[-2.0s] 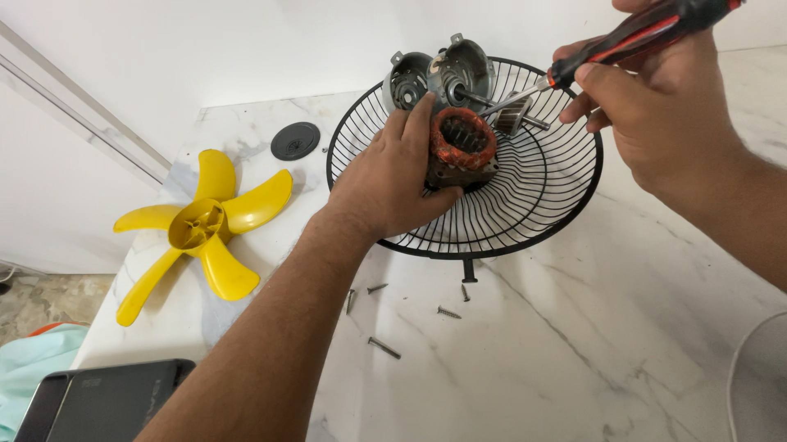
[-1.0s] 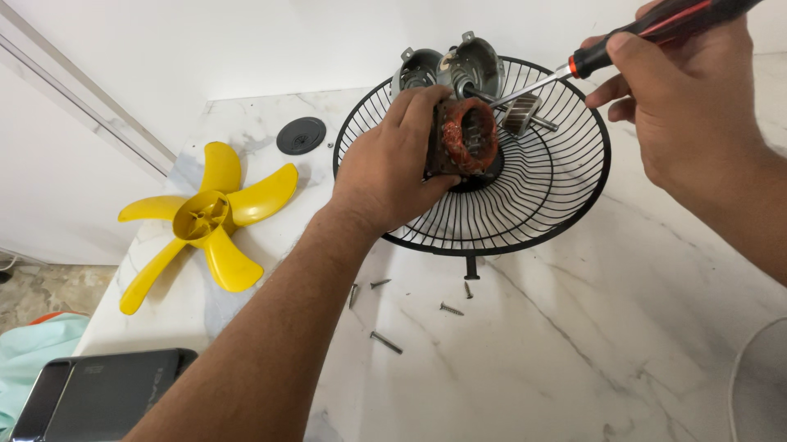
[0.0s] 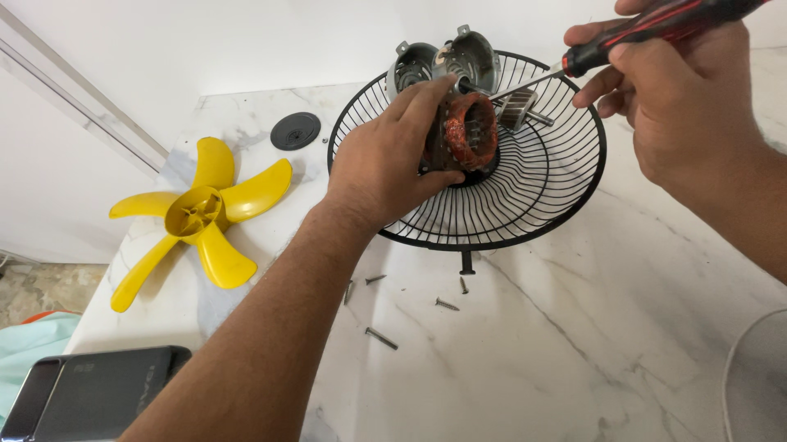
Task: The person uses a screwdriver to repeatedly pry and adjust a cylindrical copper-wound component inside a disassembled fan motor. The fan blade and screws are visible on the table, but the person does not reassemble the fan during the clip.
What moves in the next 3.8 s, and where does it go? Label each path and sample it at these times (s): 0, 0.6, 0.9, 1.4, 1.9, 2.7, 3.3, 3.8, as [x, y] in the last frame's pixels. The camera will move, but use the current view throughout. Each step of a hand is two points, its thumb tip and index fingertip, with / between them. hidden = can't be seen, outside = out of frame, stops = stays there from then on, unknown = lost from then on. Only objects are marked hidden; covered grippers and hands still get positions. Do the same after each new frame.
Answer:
red and black screwdriver: [619, 44] [615, 47] [613, 48] [614, 50] [600, 57] [603, 45] [604, 48] [599, 42]
copper-wound motor stator: [462, 133] [460, 130] [458, 131] [457, 128] [452, 128] [449, 126] stops
left hand: [458, 186]/[443, 78] [455, 179]/[433, 79] [455, 180]/[435, 85] [457, 179]/[437, 88] [444, 177]/[438, 82] [436, 174]/[420, 84] [439, 174]/[417, 78] [438, 175]/[414, 78]
right hand: [631, 57]/[626, 13] [611, 57]/[610, 21] [610, 59]/[610, 25] [607, 61]/[605, 25] [586, 71]/[586, 40] [620, 38]/[611, 34] [621, 31]/[617, 34] [629, 16]/[621, 24]

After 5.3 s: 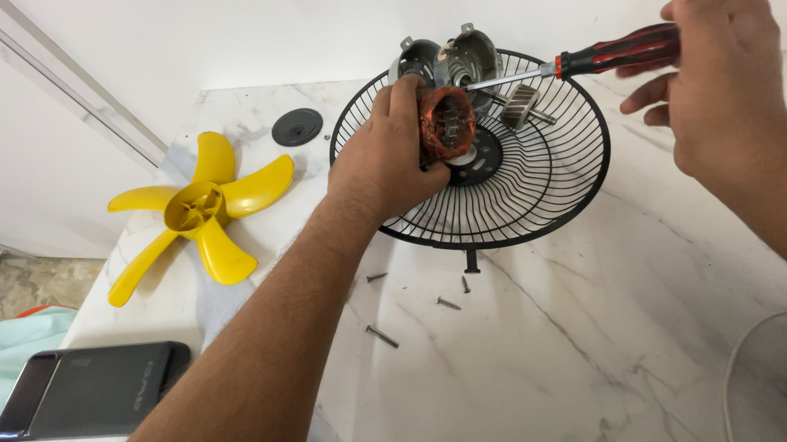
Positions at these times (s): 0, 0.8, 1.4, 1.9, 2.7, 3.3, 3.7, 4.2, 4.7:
right hand: [692, 15]/[682, 30] [685, 8]/[655, 58] outside/[654, 17] [686, 17]/[650, 22] [682, 27]/[668, 30] [675, 12]/[668, 28] [681, 10]/[667, 17] [692, 5]/outside [681, 9]/outside

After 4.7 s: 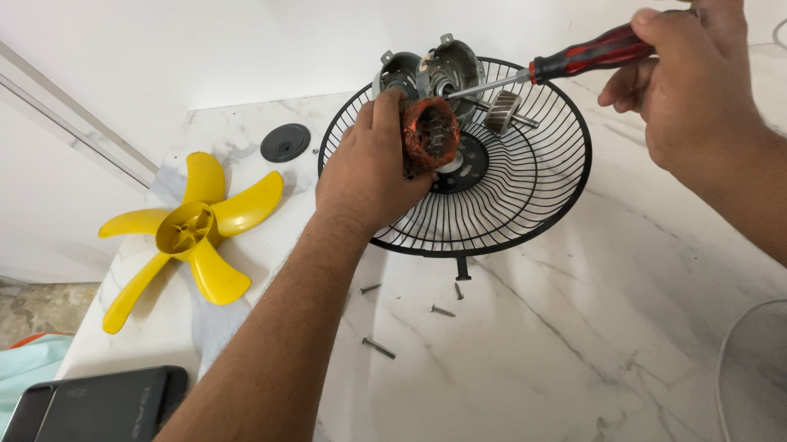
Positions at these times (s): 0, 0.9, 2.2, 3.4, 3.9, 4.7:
red and black screwdriver: [574, 60] [573, 58] [585, 67] [560, 72] [560, 71] [583, 58]
left hand: [425, 181]/[396, 95] [425, 181]/[394, 95] [423, 181]/[394, 90] [424, 175]/[383, 107] [426, 177]/[381, 106] [443, 175]/[381, 138]
right hand: [649, 15]/outside [653, 16]/[638, 36] [646, 24]/[619, 58] [607, 25]/[593, 45] [609, 31]/[605, 31] [656, 8]/[612, 43]

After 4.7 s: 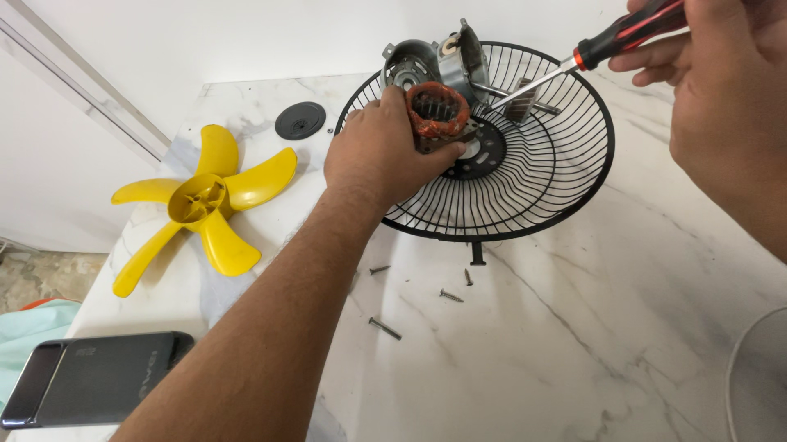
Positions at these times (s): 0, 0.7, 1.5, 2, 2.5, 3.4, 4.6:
left hand: [459, 160]/[397, 119] [459, 153]/[398, 96] [460, 150]/[398, 95] [463, 156]/[406, 93] [459, 166]/[409, 82] [468, 165]/[420, 91] [447, 168]/[404, 96]
right hand: outside/[646, 26] outside/[633, 27] [673, 13]/[632, 50] outside/[644, 27] [710, 0]/[652, 39] [640, 5]/[638, 24] [645, 8]/[672, 2]

